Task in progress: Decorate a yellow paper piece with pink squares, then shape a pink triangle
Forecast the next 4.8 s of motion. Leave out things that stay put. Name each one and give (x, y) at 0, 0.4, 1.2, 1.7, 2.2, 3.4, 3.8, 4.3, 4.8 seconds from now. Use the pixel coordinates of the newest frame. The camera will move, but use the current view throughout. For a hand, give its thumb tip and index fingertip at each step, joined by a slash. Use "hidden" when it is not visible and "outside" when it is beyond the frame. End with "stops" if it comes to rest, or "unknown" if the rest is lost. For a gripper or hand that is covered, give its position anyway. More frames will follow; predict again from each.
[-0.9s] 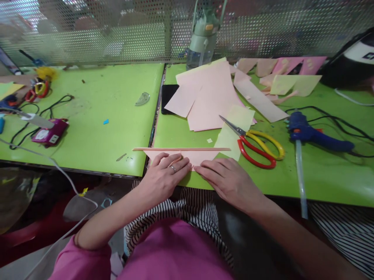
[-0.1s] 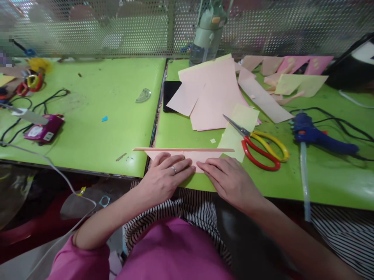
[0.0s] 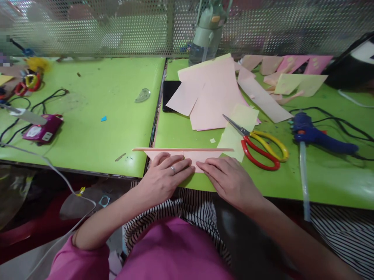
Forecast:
left hand: (179, 176)/(194, 168) (183, 173)/(195, 163) (191, 162)/(191, 166) (192, 161)/(191, 163) (191, 161)/(191, 164) (190, 158)/(190, 164) (189, 158)/(191, 164) (180, 169)/(189, 163) (178, 184)/(179, 167)
right hand: (207, 169)/(198, 162) (206, 170)/(199, 163) (215, 172)/(192, 169) (213, 174)/(189, 169) (211, 172)/(194, 167) (212, 174)/(192, 168) (212, 174)/(191, 168) (209, 174)/(202, 168) (199, 179)/(192, 167)

